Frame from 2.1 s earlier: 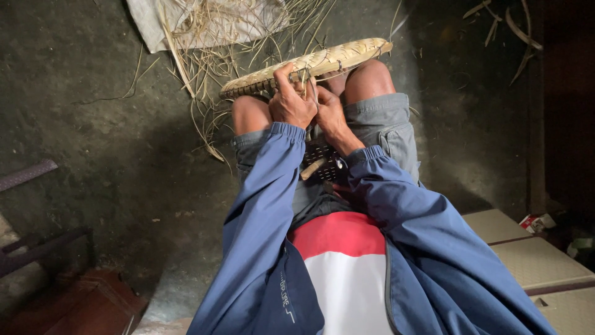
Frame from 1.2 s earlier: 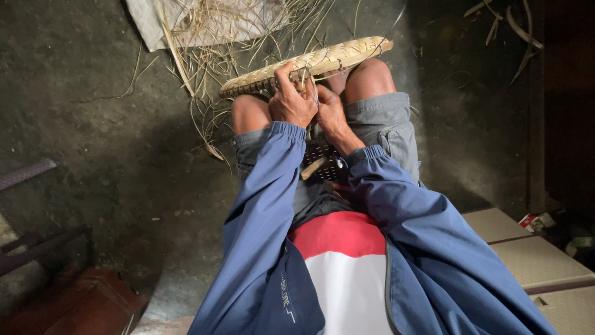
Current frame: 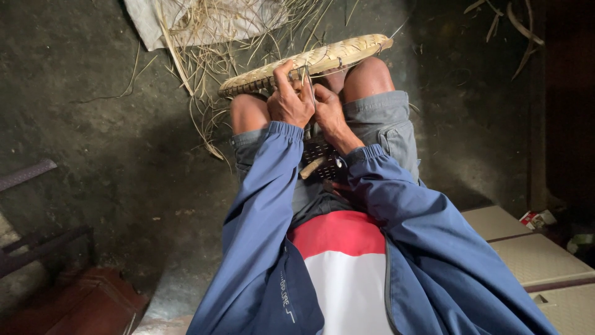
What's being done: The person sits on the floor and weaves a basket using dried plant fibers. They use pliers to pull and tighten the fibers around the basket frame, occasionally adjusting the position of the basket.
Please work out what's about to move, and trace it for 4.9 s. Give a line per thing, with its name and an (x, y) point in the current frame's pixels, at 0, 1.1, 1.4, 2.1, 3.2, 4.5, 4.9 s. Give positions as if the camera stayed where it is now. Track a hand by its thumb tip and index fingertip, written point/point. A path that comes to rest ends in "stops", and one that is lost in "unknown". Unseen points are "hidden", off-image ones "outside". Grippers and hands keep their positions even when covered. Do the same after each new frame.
round woven bamboo basket tray: (306, 63) (292, 68) (291, 70) (309, 67) (303, 66) (291, 72) (288, 70)
red-handled pliers: (341, 188) (341, 188) (341, 188) (341, 188) (341, 188) (344, 199) (398, 140)
long thin binding fiber strip: (311, 88) (310, 95) (308, 96) (314, 92) (307, 96) (304, 94) (292, 89)
left hand: (305, 79)/(291, 64) (284, 69)/(275, 62) (284, 79)/(275, 59) (305, 79)/(295, 67) (302, 84)/(294, 85) (308, 89)/(308, 85) (301, 81)/(305, 80)
right hand: (302, 97)/(308, 102) (300, 102)/(304, 108) (298, 104)/(304, 109) (308, 106)/(312, 108) (308, 111)/(309, 116) (347, 217)/(356, 208) (394, 192)/(403, 181)

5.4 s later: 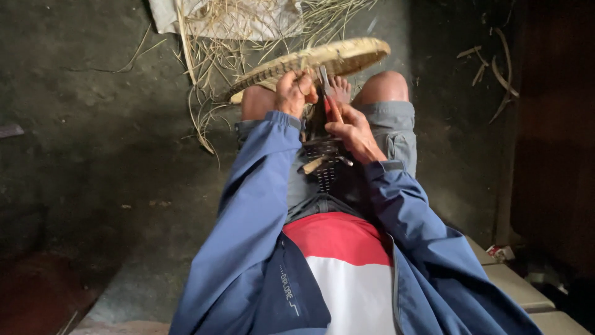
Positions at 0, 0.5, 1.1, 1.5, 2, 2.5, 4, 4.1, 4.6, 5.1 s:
red-handled pliers: (329, 96) (325, 94) (327, 96) (329, 98) (327, 99) (330, 97) (344, 109) (352, 110) (423, 141) (344, 203)
left hand: (311, 72)/(311, 74) (317, 84)/(317, 86) (320, 85)/(322, 91) (321, 88)/(323, 97) (321, 90)/(323, 96) stops
right hand: (324, 127)/(328, 123) (319, 129)/(323, 121) (314, 125)/(318, 119) (322, 132)/(321, 122) (314, 133)/(311, 121) (320, 130)/(319, 118) (325, 143)/(323, 129) (332, 141)/(331, 121) (398, 173)/(401, 160) (337, 222)/(343, 204)

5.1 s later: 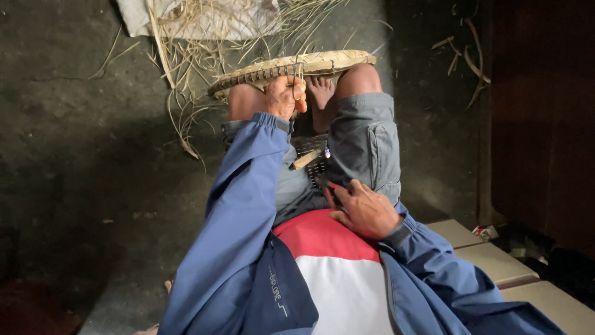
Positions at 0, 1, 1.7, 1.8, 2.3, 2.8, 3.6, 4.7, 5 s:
round woven bamboo basket tray: (292, 69) (296, 68) (302, 65) (303, 65) (301, 67) (300, 64) (302, 57) stops
long thin binding fiber strip: (297, 85) (303, 91) (309, 88) (309, 88) (306, 82) (303, 45) (303, 52) (323, 42) (307, 51)
left hand: (307, 85)/(305, 85) (302, 88)/(301, 85) (296, 69)/(292, 63) (294, 68)/(292, 65) (286, 71)/(289, 65) (299, 67)/(295, 59) (295, 65)/(299, 56) (303, 65)/(298, 58) (299, 66)/(292, 61)
right hand: (332, 213)/(336, 195) (304, 109)/(309, 107) (312, 111)/(317, 110) (314, 110)/(317, 110) (312, 103)/(315, 106) (308, 27)/(305, 27) (305, 56)/(308, 54) (332, 29)/(335, 32) (312, 53)/(309, 48)

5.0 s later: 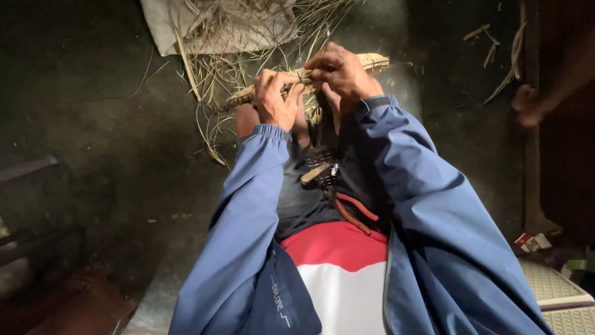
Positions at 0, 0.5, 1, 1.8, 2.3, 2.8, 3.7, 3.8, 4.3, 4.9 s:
long thin binding fiber strip: (308, 72) (325, 58) (317, 65) (313, 71) (292, 82) (297, 81) (305, 61) (305, 72) (310, 66) (313, 69)
left hand: (302, 86)/(294, 83) (303, 85)/(293, 84) (302, 84)/(298, 79) (297, 88)/(294, 73) (285, 100)/(293, 71) (290, 96)/(296, 75) (301, 84)/(298, 82) (302, 87)/(295, 86) (301, 84)/(297, 81) (295, 82)/(295, 82)
right hand: (313, 73)/(309, 69) (338, 40)/(335, 48) (317, 62)/(313, 66) (329, 59)/(319, 54) (300, 92)/(299, 81) (297, 85)/(300, 81) (318, 34)/(318, 30) (306, 67)/(304, 63) (312, 49)/(319, 53) (324, 49)/(327, 52)

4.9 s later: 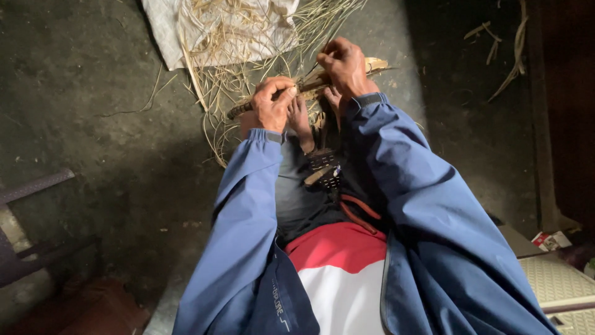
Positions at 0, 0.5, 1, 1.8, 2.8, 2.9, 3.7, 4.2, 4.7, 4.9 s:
round woven bamboo basket tray: (308, 86) (309, 89) (311, 88) (311, 87) (303, 86) (303, 85) (309, 99) (305, 119) stops
long thin binding fiber strip: (310, 73) (301, 85) (303, 82) (308, 79) (355, 55) (357, 55) hidden hidden hidden hidden
left hand: (293, 87)/(293, 87) (285, 91)/(286, 89) (293, 90)/(289, 90) (301, 93)/(298, 84) (299, 93)/(296, 88) (299, 95)/(296, 88) (300, 107)/(298, 85) (303, 132)/(292, 101) (300, 133)/(288, 100) (303, 139)/(291, 109)
right hand: (320, 54)/(323, 57) (313, 72)/(317, 75) (311, 69)/(317, 72) (312, 68)/(318, 72) (363, 51)/(368, 51) (368, 52)/(369, 52) (345, 109)/(345, 106) (359, 131)/(358, 130) (341, 196)/(340, 185) (330, 200)/(333, 184)

